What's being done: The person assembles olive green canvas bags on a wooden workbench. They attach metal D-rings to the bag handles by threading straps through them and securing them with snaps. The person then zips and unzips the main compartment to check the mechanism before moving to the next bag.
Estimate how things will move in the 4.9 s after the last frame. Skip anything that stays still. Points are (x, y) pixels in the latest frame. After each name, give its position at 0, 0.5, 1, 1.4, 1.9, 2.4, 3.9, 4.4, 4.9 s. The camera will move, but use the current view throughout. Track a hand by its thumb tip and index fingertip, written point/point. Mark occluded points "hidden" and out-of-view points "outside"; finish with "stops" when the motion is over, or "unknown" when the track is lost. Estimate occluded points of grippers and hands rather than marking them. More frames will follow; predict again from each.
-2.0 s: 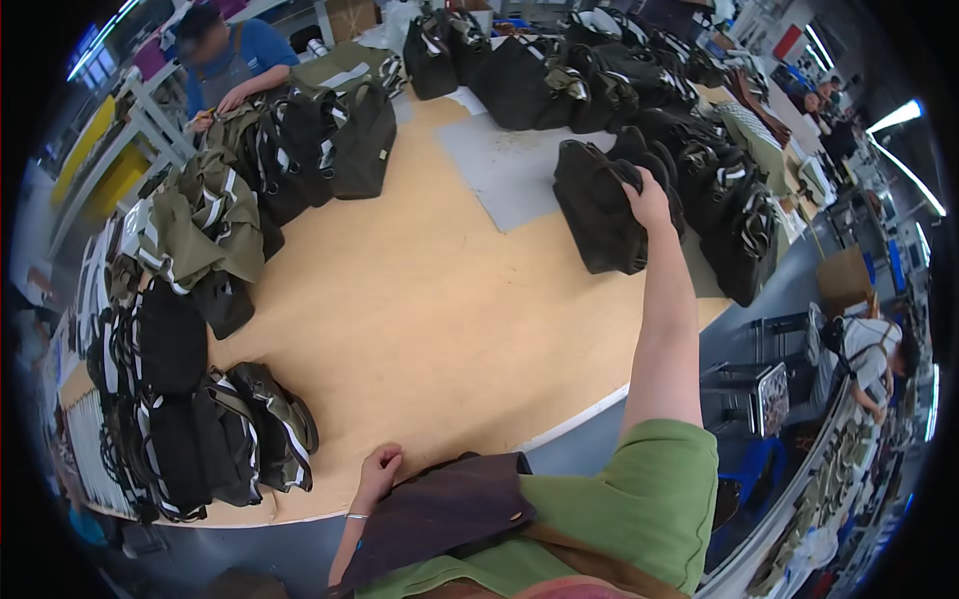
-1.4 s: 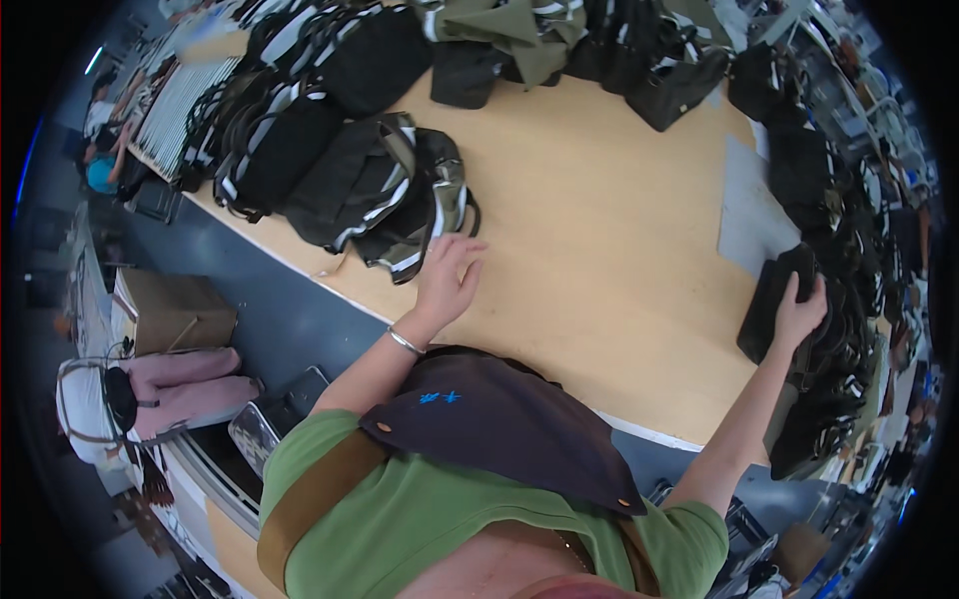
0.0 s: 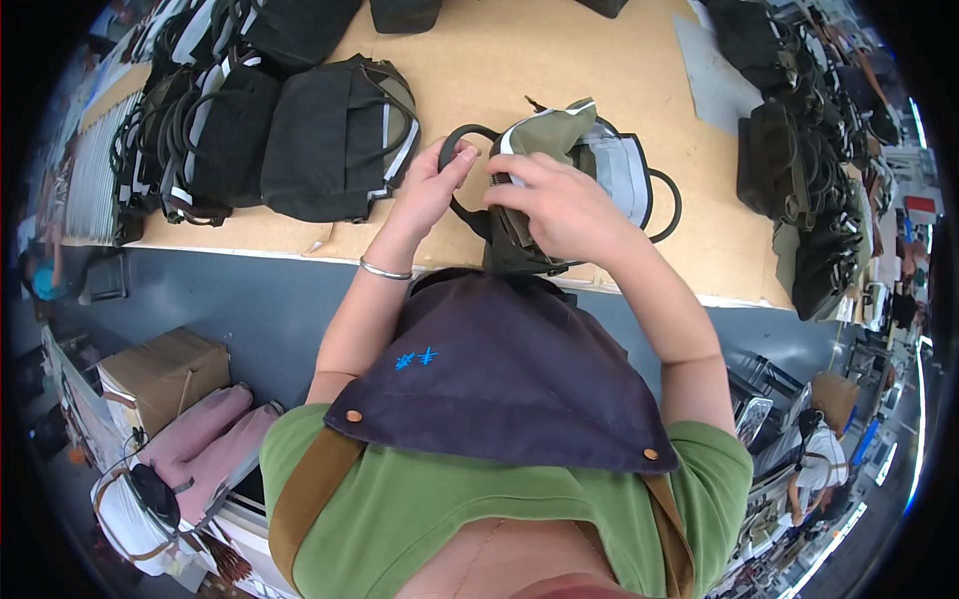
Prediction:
dark olive canvas bag: (562, 187) (539, 179) (563, 194) (554, 199) (547, 186) (549, 187) (563, 224) (542, 237) (544, 238)
left hand: (470, 149)/(476, 154) (459, 155)/(437, 126) (558, 221)/(585, 199) (528, 190)/(512, 145) (555, 211)/(540, 179) (518, 164)/(507, 153) (542, 249)/(537, 234) (546, 225)/(542, 215) (558, 237)/(548, 230)
right hand: (545, 205)/(508, 191) (560, 203)/(531, 197) (576, 159)/(570, 121) (592, 218)/(577, 207) (578, 177)/(570, 171) (586, 218)/(572, 197) (581, 139)/(579, 139) (573, 194)/(562, 196) (579, 211)/(565, 207)

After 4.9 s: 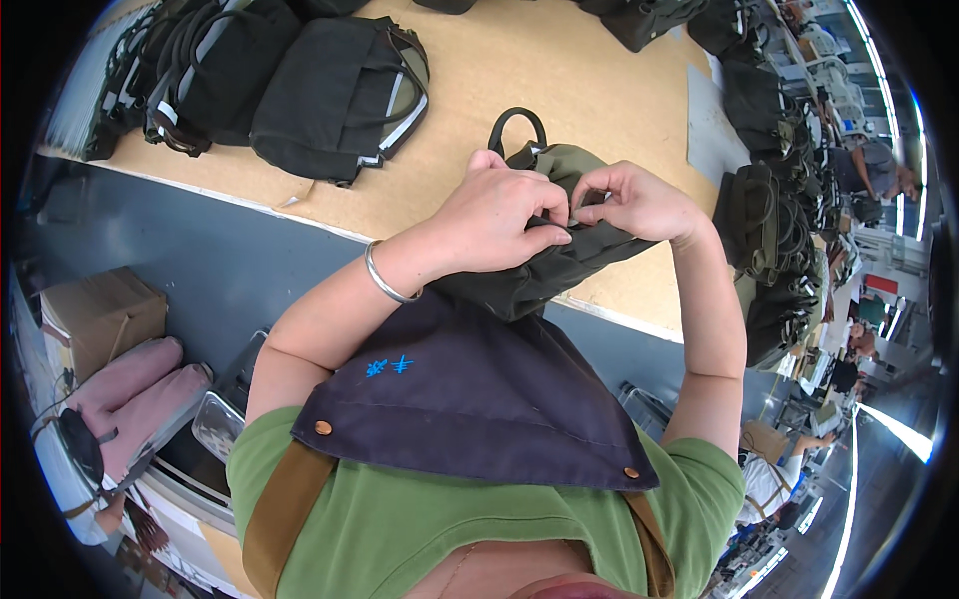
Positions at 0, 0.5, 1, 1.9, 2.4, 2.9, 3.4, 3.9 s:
left hand: (557, 241)/(549, 232) (558, 239)/(546, 228) (554, 238)/(545, 229) (552, 236)/(543, 227) (555, 235)/(542, 226) (558, 240)/(547, 230) (551, 242)/(546, 227) (566, 226)/(565, 203)
right hand: (580, 222)/(567, 215) (581, 224)/(568, 223) (585, 224)/(569, 223) (587, 226)/(568, 226) (579, 214)/(568, 220) (584, 235)/(578, 230) (581, 238)/(574, 231) (592, 197)/(581, 194)

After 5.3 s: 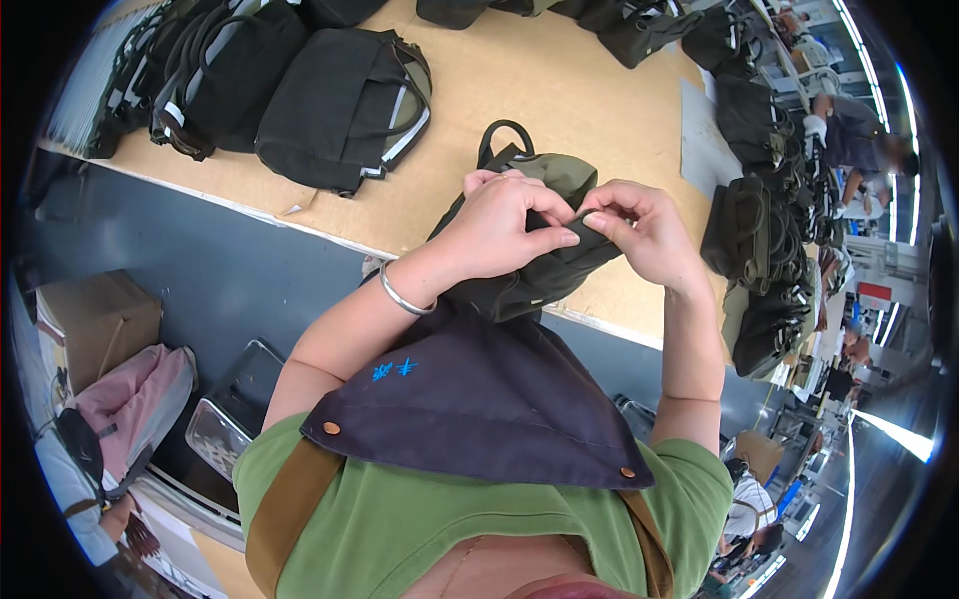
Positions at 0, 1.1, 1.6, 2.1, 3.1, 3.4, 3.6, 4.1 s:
dark olive canvas bag: (527, 243) (575, 185) (551, 191) (555, 188) (577, 228) stops
left hand: (568, 242)/(561, 227) (520, 185)/(528, 178) (524, 222)/(527, 214) (524, 213)/(548, 199) (573, 223)/(573, 210) (558, 217)/(582, 203) (563, 223)/(575, 198) (541, 233)/(543, 209)
right hand: (587, 218)/(586, 214) (654, 214)/(661, 202) (571, 243)/(580, 226) (554, 236)/(564, 220) (577, 221)/(572, 216) (570, 216)/(571, 213) (570, 219)/(570, 215) (577, 229)/(575, 222)

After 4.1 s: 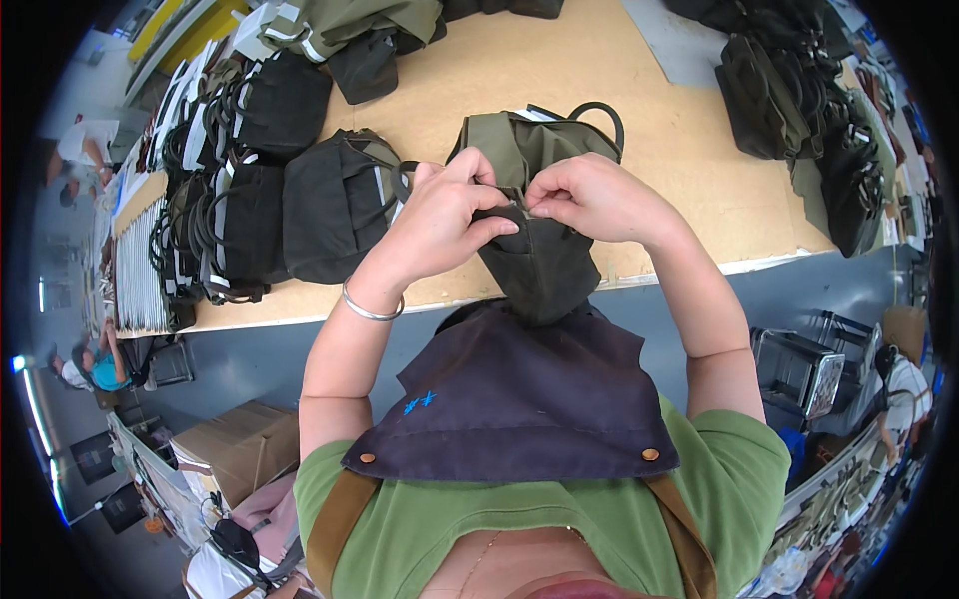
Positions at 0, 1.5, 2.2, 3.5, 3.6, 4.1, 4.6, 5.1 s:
dark olive canvas bag: (536, 216) (533, 216) (534, 217) (533, 217) (533, 216) (536, 214) (537, 211) (495, 217)
left hand: (507, 236)/(498, 215) (504, 239)/(496, 221) (508, 230)/(498, 220) (506, 204)/(505, 195) (500, 211)/(503, 200) (502, 215)/(505, 205) (519, 211)/(520, 202) (431, 217)/(429, 216)
right hand: (543, 212)/(540, 206) (533, 234)/(532, 232) (532, 225)/(527, 223) (540, 221)/(542, 222) (536, 229)/(539, 225) (522, 239)/(532, 230) (528, 227)/(541, 229) (543, 237)/(533, 206)

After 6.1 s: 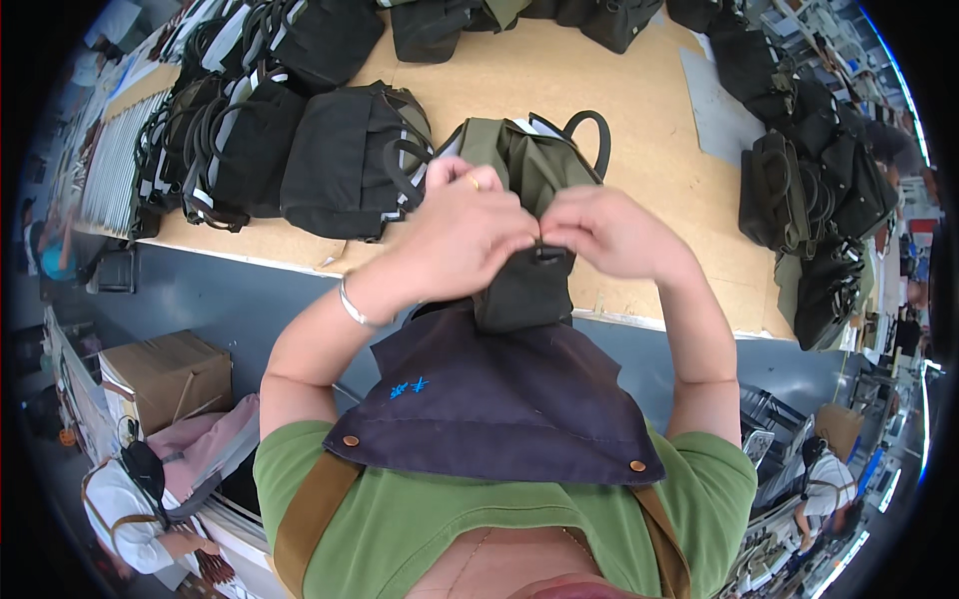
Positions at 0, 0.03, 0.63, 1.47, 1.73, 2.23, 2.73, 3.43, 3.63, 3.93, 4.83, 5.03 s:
dark olive canvas bag: (521, 219) (525, 218) (544, 196) (525, 207) (536, 214) (521, 199) (532, 203) (532, 210) (533, 209) (518, 204) stops
left hand: (514, 248)/(525, 243) (513, 258)/(528, 255) (492, 229)/(487, 205) (479, 173)/(483, 176) (443, 185)/(455, 190) (496, 283)/(512, 225) (498, 182)/(504, 171) (506, 185)/(512, 169) (524, 231)/(531, 208) (542, 276)/(531, 253) (554, 288)/(546, 276) (540, 285)/(538, 268)
right hand: (557, 248)/(552, 241) (559, 258)/(554, 248) (597, 193)/(614, 172) (616, 190)/(619, 206) (647, 233)/(637, 236) (546, 256)/(544, 235) (566, 263)/(576, 245) (567, 228)/(571, 220) (560, 203)/(562, 195) (546, 196)/(547, 192) (533, 210)/(538, 210) (539, 228)/(545, 231)

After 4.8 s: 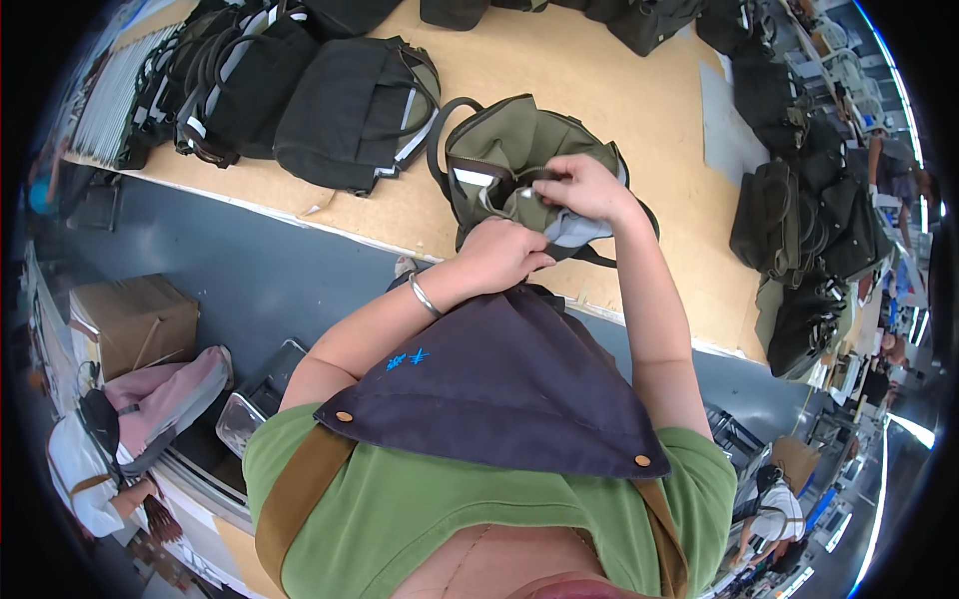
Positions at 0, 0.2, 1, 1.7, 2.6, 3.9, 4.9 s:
dark olive canvas bag: (530, 180) (529, 180) (535, 199) stops
left hand: (544, 268)/(538, 254) (531, 262)/(532, 245) (544, 214)/(538, 197) (554, 217)/(550, 207) (557, 212)/(552, 198) (559, 208)/(551, 199) (552, 214)/(551, 196)
right hand: (535, 186)/(540, 188) (538, 205)/(544, 209) (585, 186)/(571, 184) (588, 200)/(582, 199) (590, 196)/(575, 188) (599, 200)/(579, 198) (585, 217)/(577, 208)

